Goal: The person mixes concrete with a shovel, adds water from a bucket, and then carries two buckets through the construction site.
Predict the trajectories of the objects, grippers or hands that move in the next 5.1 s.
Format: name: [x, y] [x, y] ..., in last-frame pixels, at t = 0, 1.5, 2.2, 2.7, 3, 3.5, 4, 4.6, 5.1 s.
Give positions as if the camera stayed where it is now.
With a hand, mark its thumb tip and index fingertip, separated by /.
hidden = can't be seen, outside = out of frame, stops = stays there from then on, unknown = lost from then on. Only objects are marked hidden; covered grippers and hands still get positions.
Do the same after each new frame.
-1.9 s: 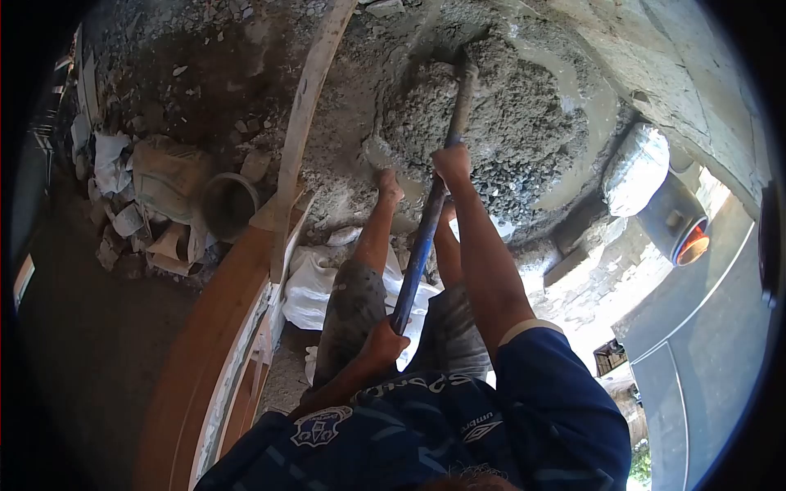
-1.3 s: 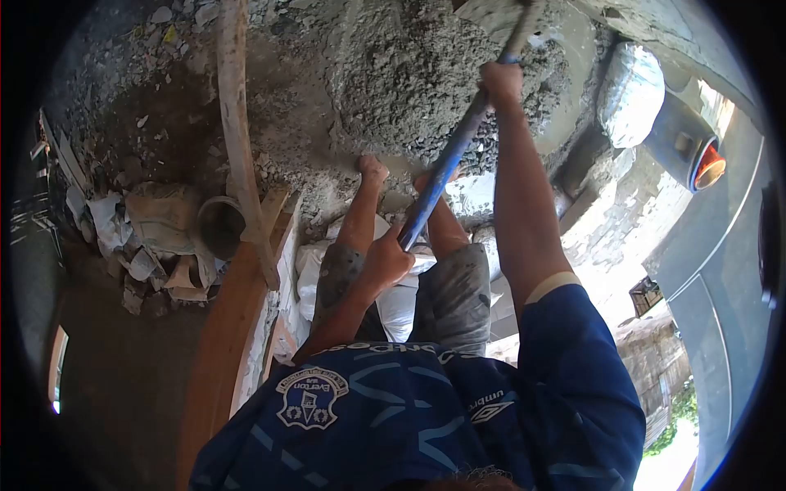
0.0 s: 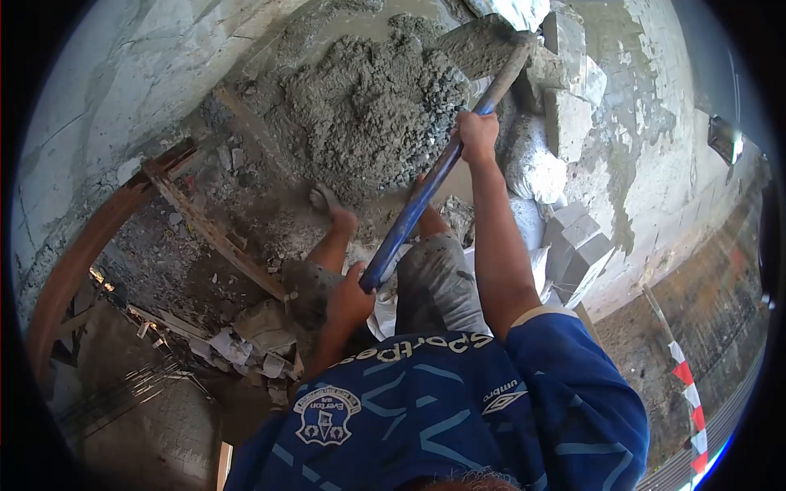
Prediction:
hoe-like shovel with blue handle: [456, 146] [390, 108] [340, 27] [273, 97] [295, 145] [246, 62] [264, 142] [360, 62] [361, 122]
left hand: [372, 286]/[362, 259] [356, 221]/[351, 214] [270, 125]/[266, 118] [239, 218]/[229, 209] [260, 272]/[249, 257] [164, 153]/[160, 139] [256, 269]/[250, 258] [331, 181]/[324, 170] [353, 246]/[346, 237]
right hand: [462, 111]/[469, 116] [393, 80]/[405, 79] [365, 11]/[366, 8] [284, 73]/[285, 76] [291, 112]/[297, 113] [282, 36]/[285, 35] [268, 120]/[270, 124] [369, 35]/[372, 38] [363, 90]/[374, 87]

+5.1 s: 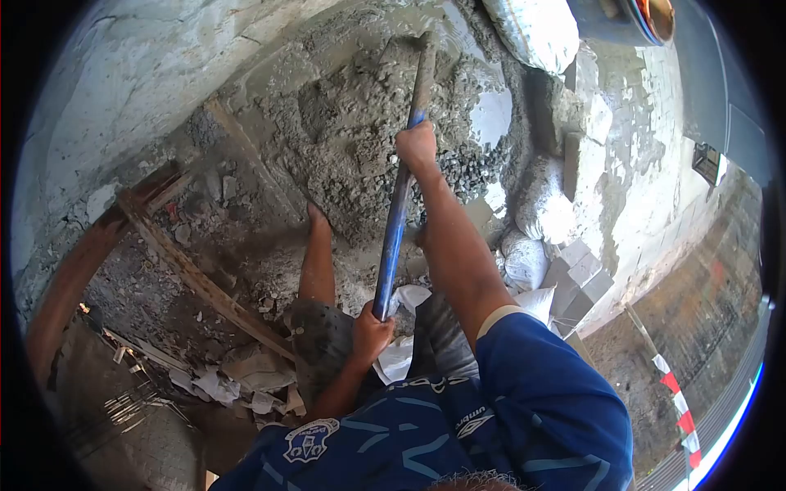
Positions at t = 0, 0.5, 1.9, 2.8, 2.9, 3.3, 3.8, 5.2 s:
hoe-like shovel with blue handle: [405, 169] [467, 162] [468, 103] [403, 268] [448, 219] [470, 172] [382, 261] [468, 207]
left hand: [391, 315]/[382, 304] [395, 269]/[387, 248] [395, 233]/[385, 216] [305, 386]/[289, 356] [335, 329]/[323, 296] [371, 277]/[367, 255] [261, 384]/[253, 360] [347, 297]/[334, 279]
right hand: [406, 129]/[418, 126] [481, 126]/[490, 128] [471, 74]/[472, 80] [423, 231]/[433, 233] [469, 183]/[476, 187] [477, 147]/[475, 150] [407, 225]/[416, 228] [467, 185]/[469, 188]

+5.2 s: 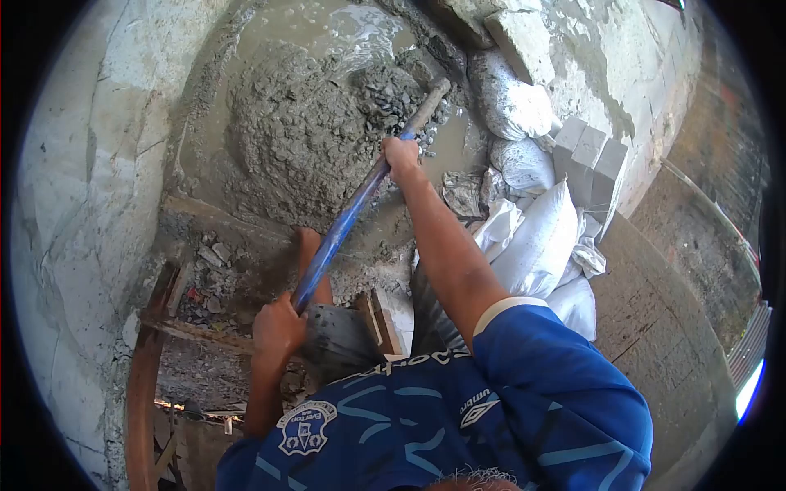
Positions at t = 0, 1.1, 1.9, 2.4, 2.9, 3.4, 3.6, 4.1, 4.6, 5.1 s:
hoe-like shovel with blue handle: [383, 166] [405, 153] [260, 273] [384, 119] [319, 195] [308, 123] [308, 85] [311, 77] [301, 145] [308, 298]
left hand: [303, 312]/[289, 302] [286, 195]/[284, 192] [225, 444]/[209, 433] [308, 240]/[298, 233] [301, 362]/[289, 354] [262, 230]/[256, 223] [274, 188]/[269, 186] [282, 185]/[278, 185] [294, 300]/[281, 298] [308, 430]/[297, 421]
right hand: [385, 139]/[390, 140] [428, 134]/[432, 134] [256, 244]/[272, 234] [395, 84]/[406, 85] [322, 159]/[337, 153] [304, 90]/[320, 83] [302, 56]/[317, 51] [316, 44]/[336, 39] [301, 113]/[311, 108] [294, 271]/[309, 261]

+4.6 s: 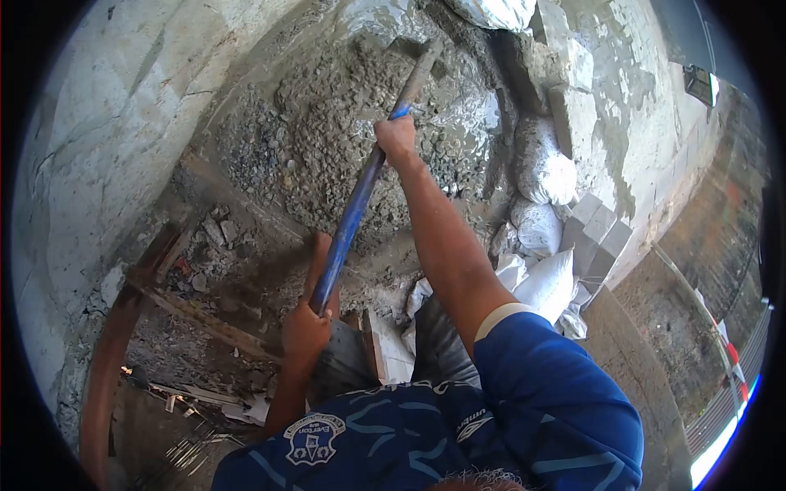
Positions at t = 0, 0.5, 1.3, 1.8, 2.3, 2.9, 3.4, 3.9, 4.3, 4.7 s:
hoe-like shovel with blue handle: [379, 155] [343, 310] [415, 214] [367, 332] [467, 227] [469, 225] [474, 216] [350, 270] [462, 189] [451, 177]
left hand: [329, 308]/[312, 303] [302, 442]/[291, 432] [342, 359]/[324, 349] [267, 441]/[256, 434] [365, 229]/[363, 223] [369, 233]/[365, 228] [365, 299]/[352, 285] [220, 350]/[214, 342] [344, 179]/[343, 172] [341, 172]/[339, 165]
right hand: [381, 121]/[389, 121] [347, 281]/[363, 273] [416, 182]/[419, 183] [386, 297]/[401, 294] [480, 219]/[484, 228] [482, 213]/[484, 217] [469, 191]/[468, 195] [384, 250]/[398, 248] [479, 179]/[486, 187] [473, 168]/[480, 178]

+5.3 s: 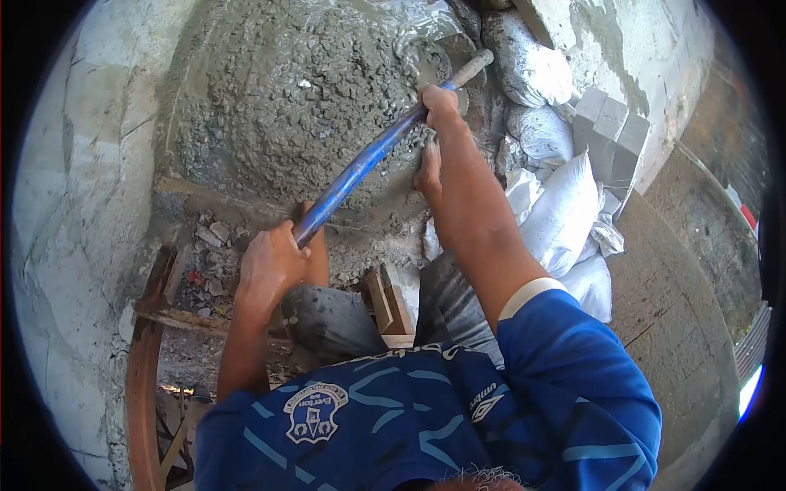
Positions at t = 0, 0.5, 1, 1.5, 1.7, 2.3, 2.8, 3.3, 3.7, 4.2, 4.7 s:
hoe-like shovel with blue handle: [419, 112] [281, 251] [297, 118] [303, 221] [252, 156] [267, 138] [312, 257] [263, 264] [243, 166] [239, 215] [242, 196]
left hand: [306, 250]/[290, 232] [250, 423]/[236, 417] [316, 277]/[304, 275] [385, 345]/[376, 343] [363, 281]/[357, 285] [353, 298]/[344, 295] [372, 402]/[356, 395] [315, 337]/[296, 343] [285, 277]/[259, 272] [287, 295]/[262, 292] [272, 257]/[246, 263]
right hand: [425, 88]/[427, 91] [281, 213]/[311, 203] [288, 80]/[302, 68] [258, 190]/[271, 170] [221, 128]/[231, 111] [243, 111]/[255, 96] [293, 215]/[309, 195] [641, 242]/[636, 230] [636, 272]/[635, 264] [677, 261]/[675, 242] [619, 299]/[618, 290]

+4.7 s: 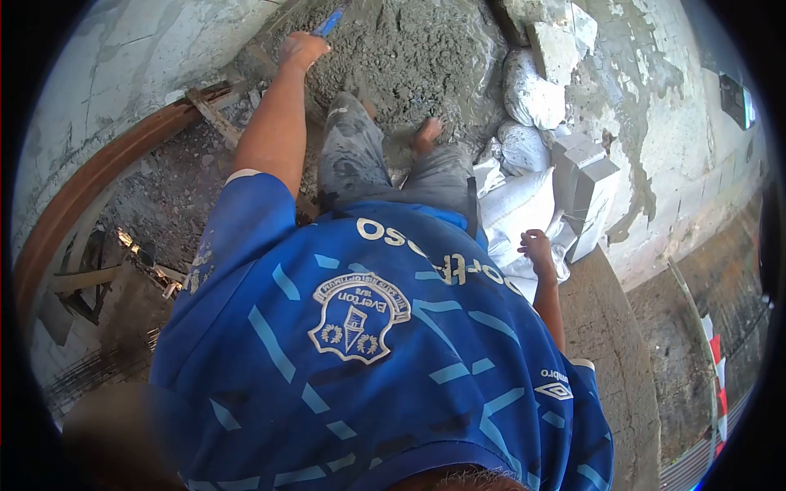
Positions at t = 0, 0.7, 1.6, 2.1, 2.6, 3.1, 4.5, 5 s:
hoe-like shovel with blue handle: [335, 17] [334, 2] outside outside outside outside outside outside
left hand: [328, 40]/[315, 42] [318, 49]/[310, 48] [326, 33]/[315, 33] [326, 29]/[316, 30] [322, 28]/[308, 21] [314, 28]/[304, 26] [322, 2]/[307, 3] [326, 6]/[311, 7]
right hand: [523, 231]/[526, 230] [547, 132]/[555, 129] [433, 296]/[436, 297] [505, 194]/[508, 193] [587, 225]/[587, 226] [631, 175]/[631, 174] [596, 37]/[597, 44] [595, 20]/[598, 26]

